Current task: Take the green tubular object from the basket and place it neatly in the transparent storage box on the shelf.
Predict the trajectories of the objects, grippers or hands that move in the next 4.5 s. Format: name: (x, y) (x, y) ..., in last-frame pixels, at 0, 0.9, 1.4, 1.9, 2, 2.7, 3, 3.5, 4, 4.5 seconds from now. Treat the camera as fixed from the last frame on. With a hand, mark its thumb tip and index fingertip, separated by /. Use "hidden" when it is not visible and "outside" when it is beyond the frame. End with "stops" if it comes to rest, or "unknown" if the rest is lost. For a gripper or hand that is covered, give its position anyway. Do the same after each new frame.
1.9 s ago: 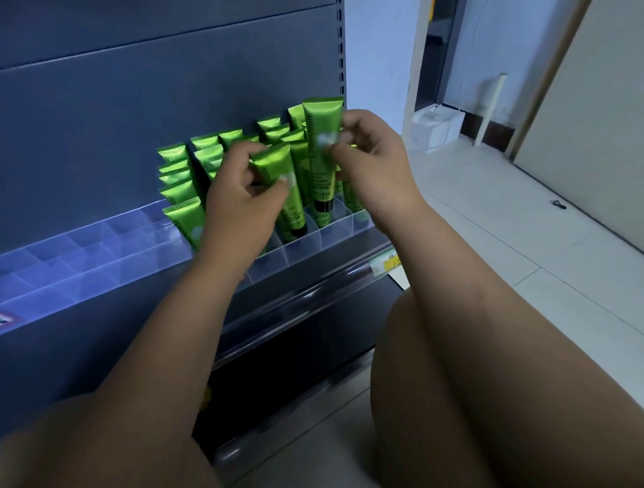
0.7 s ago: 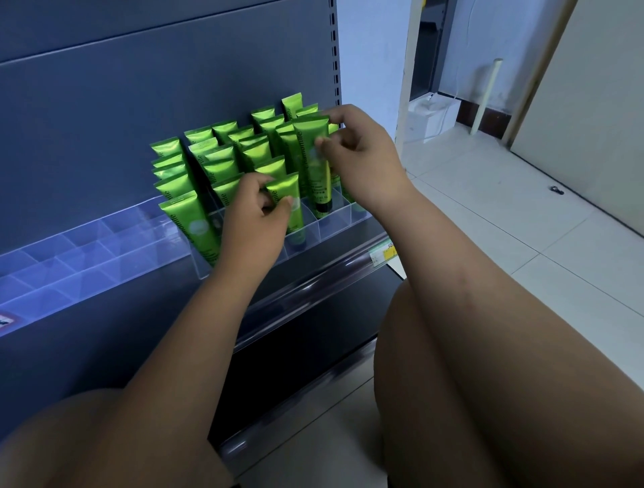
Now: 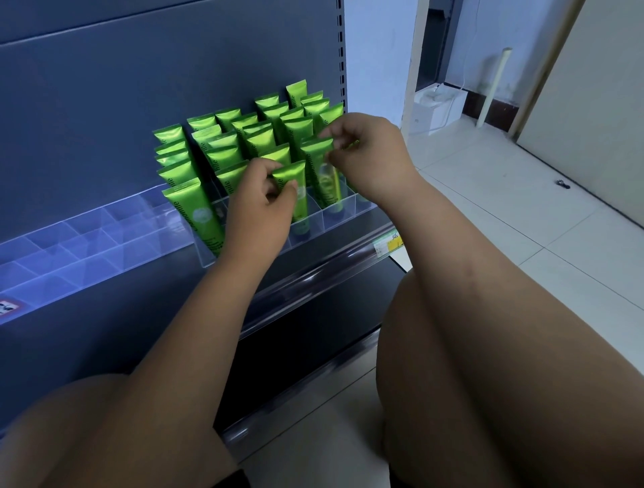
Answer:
green tube with black cap: (295, 195) (296, 192) (294, 191) (292, 192) (291, 191) (288, 181) (288, 181) (288, 181) hidden hidden
green tube with black cap: (324, 175) (325, 177) (324, 176) (329, 177) (332, 177) (319, 167) (311, 161) (311, 161) hidden hidden
left hand: (293, 178)/(286, 166) (280, 174)/(282, 160) (274, 177)/(280, 157) (276, 174)/(277, 154) (278, 175)/(279, 155) (279, 176)/(273, 153) (234, 197)/(216, 172) outside unknown
right hand: (334, 155)/(322, 138) (343, 141)/(321, 136) (344, 140)/(319, 137) (344, 142)/(323, 132) (342, 141)/(322, 131) (316, 154)/(317, 159) (268, 176)/(275, 170) (9, 295)/(40, 221) unknown

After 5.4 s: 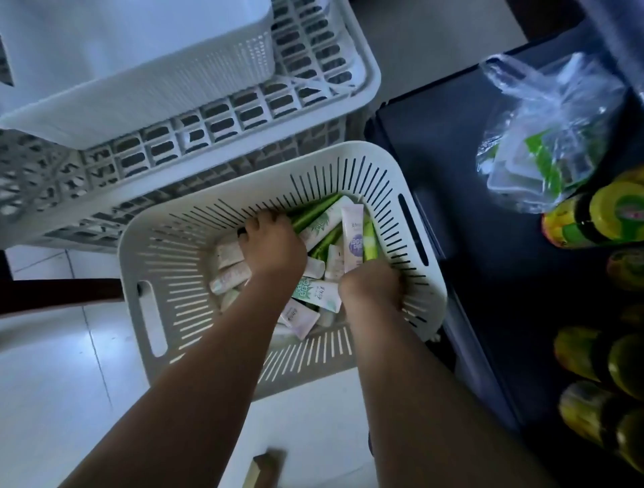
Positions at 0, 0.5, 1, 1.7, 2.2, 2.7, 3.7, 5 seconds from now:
green tube with black cap: (315, 212) (312, 217) (309, 224) (214, 271) hidden hidden hidden hidden
left hand: (288, 238)/(279, 227) (297, 235)/(289, 223) (303, 224)/(291, 214) (143, 205)/(139, 183) unknown
right hand: (343, 280)/(359, 275) (353, 279)/(357, 281) (369, 248)/(383, 257) (409, 204)/(405, 264) unknown

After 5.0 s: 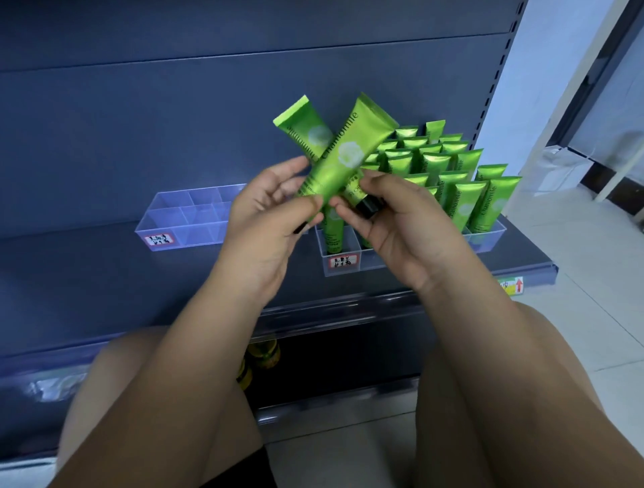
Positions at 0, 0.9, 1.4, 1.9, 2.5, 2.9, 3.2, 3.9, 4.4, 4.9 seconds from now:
green tube with black cap: (344, 156) (305, 193) (331, 209) (335, 216) (334, 229) stops
green tube with black cap: (322, 149) (395, 169) (388, 200) (385, 203) (376, 215) (375, 223) (376, 222) (378, 224) (381, 223) (382, 215)
left hand: (315, 203)/(310, 166) (320, 186)/(312, 191) (344, 200)/(334, 184) (344, 203)/(340, 199) (338, 216)/(329, 217) (333, 219)/(326, 222) (333, 219)/(326, 220) (333, 219)/(327, 219) (333, 220)/(328, 213) (314, 207)/(304, 201)
right hand: (361, 186)/(350, 182) (379, 183)/(391, 167) (389, 179)/(405, 170) (389, 185)/(395, 166) (379, 198)/(379, 179) (389, 199)/(377, 190) (394, 196)/(376, 182) (398, 194)/(380, 186) (397, 193)/(378, 181) (384, 200)/(378, 191)

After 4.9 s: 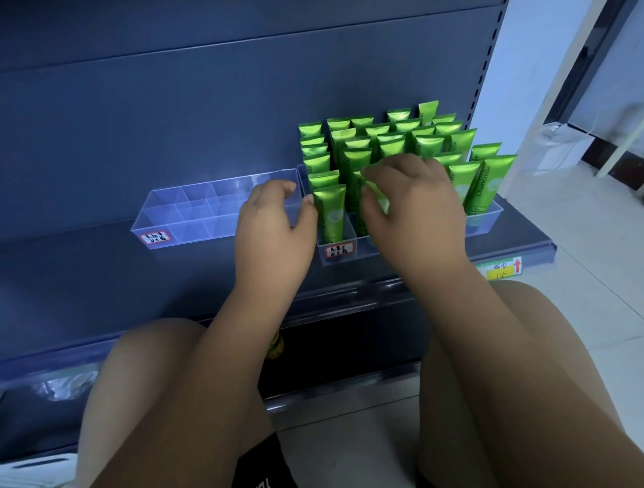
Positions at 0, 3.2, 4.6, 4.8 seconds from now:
left hand: (306, 196)/(296, 191) outside outside outside
right hand: (375, 186)/(370, 176) outside outside outside

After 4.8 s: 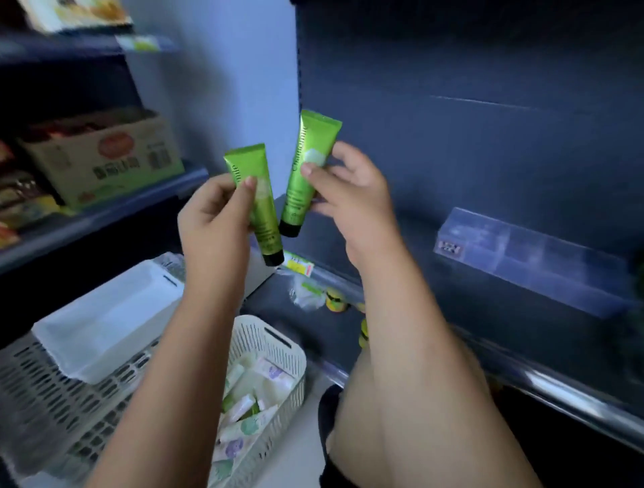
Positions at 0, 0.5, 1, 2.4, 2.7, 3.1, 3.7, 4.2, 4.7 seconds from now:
green tube with black cap: (259, 204) outside outside outside outside outside outside outside outside
green tube with black cap: (307, 173) outside outside outside outside outside outside outside outside
left hand: (251, 180)/(260, 191) outside outside outside outside outside outside outside outside
right hand: (306, 173)/(313, 155) outside outside outside outside outside outside outside outside

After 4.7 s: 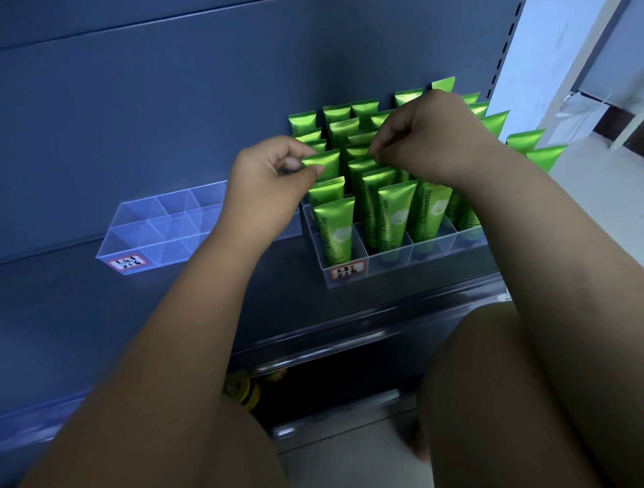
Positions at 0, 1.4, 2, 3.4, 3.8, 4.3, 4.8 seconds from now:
green tube with black cap: (362, 173) (372, 167) (356, 156) hidden hidden hidden hidden
left hand: (319, 167)/(316, 157) (314, 178)/(317, 172) (291, 167)/(303, 168) outside outside outside outside
right hand: (385, 149)/(371, 151) (383, 141)/(378, 150) (367, 129)/(355, 132) outside outside outside outside

